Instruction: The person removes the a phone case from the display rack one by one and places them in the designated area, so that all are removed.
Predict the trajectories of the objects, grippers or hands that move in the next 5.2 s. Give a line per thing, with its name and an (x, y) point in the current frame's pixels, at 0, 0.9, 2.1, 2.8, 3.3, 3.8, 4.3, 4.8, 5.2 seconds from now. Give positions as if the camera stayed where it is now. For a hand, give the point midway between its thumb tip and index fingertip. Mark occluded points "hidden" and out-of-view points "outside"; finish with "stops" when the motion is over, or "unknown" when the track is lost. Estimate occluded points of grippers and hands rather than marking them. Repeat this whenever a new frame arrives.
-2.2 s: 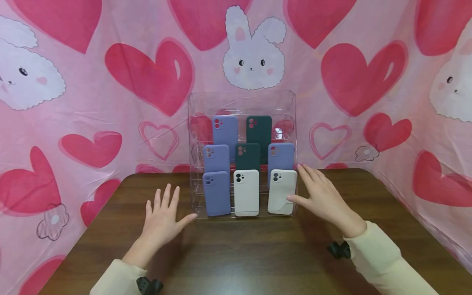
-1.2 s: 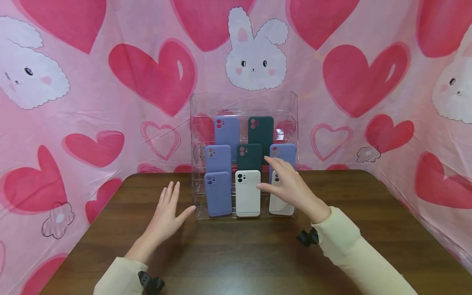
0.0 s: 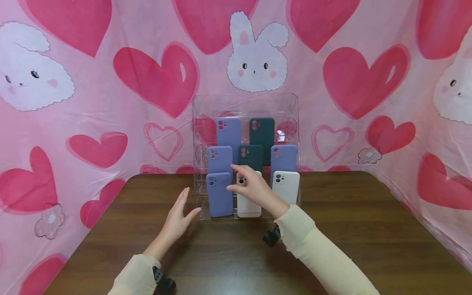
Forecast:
purple phone case: (220, 195) (220, 195) (220, 192) (217, 214) (210, 240) (205, 256) (204, 266) stops
right hand: (228, 177) (224, 180) (228, 176) (225, 194) (219, 215) (213, 228) (211, 238) stops

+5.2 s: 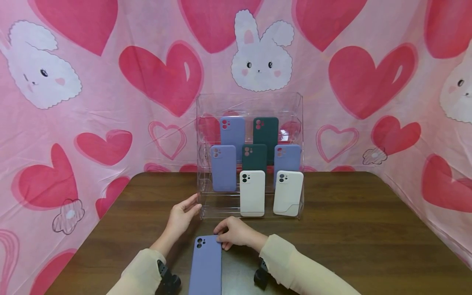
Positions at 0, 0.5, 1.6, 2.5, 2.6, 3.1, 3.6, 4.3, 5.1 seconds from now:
white phone case: (252, 193) (252, 193) (252, 193) (252, 193) (253, 194) (253, 196) (252, 195) (249, 199) (243, 235)
right hand: (214, 241) (215, 225) (251, 173) (260, 174) (261, 175) (261, 178) (260, 178) (258, 180) (252, 207)

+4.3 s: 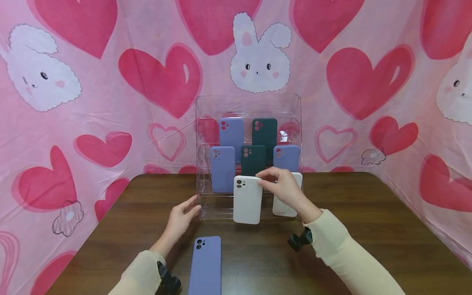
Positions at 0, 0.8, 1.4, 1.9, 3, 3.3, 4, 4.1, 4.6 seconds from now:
white phone case: (248, 200) (242, 235) (240, 260) (239, 265) stops
right hand: (257, 181) (251, 208) (246, 232) (244, 237) (245, 235) (248, 226) (268, 193) (272, 188) (291, 176)

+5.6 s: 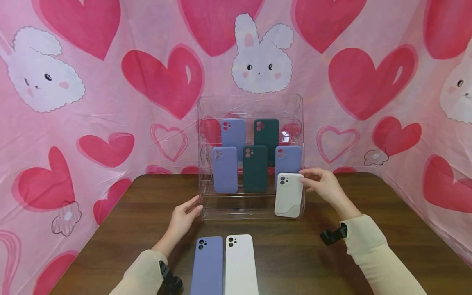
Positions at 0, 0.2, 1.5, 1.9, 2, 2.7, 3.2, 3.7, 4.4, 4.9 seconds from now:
white phone case: (289, 195) (289, 196) (288, 184) (284, 189) (283, 190) (277, 217) (276, 240) (276, 258) (275, 265) (275, 266)
right hand: (301, 177) (301, 179) (302, 167) (299, 170) (298, 172) (289, 195) (285, 214) (281, 230) (277, 237) (277, 238)

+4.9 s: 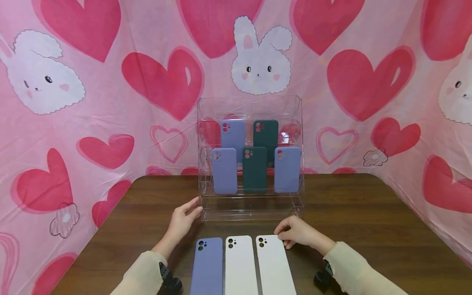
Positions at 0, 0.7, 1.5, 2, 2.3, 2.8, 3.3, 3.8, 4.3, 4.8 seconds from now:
purple phone case: (288, 170) (288, 170) (288, 170) (288, 170) (288, 170) (288, 170) (292, 172) (292, 172) (292, 162) (295, 162)
right hand: (277, 239) (278, 230) (293, 176) (299, 149) (299, 146) (297, 148) (301, 151) (301, 150) (304, 143) (310, 142)

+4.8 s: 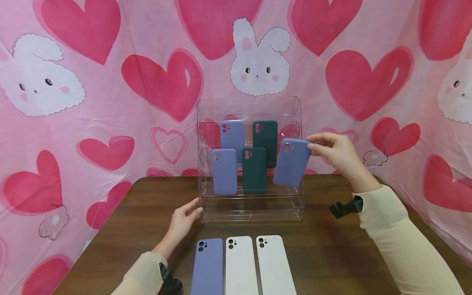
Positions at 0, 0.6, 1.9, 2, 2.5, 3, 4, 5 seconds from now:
purple phone case: (292, 162) (295, 195) (308, 260) (309, 262) (309, 265) stops
right hand: (309, 143) (308, 173) (309, 229) (308, 231) (307, 237) (307, 239) (309, 209) (295, 157)

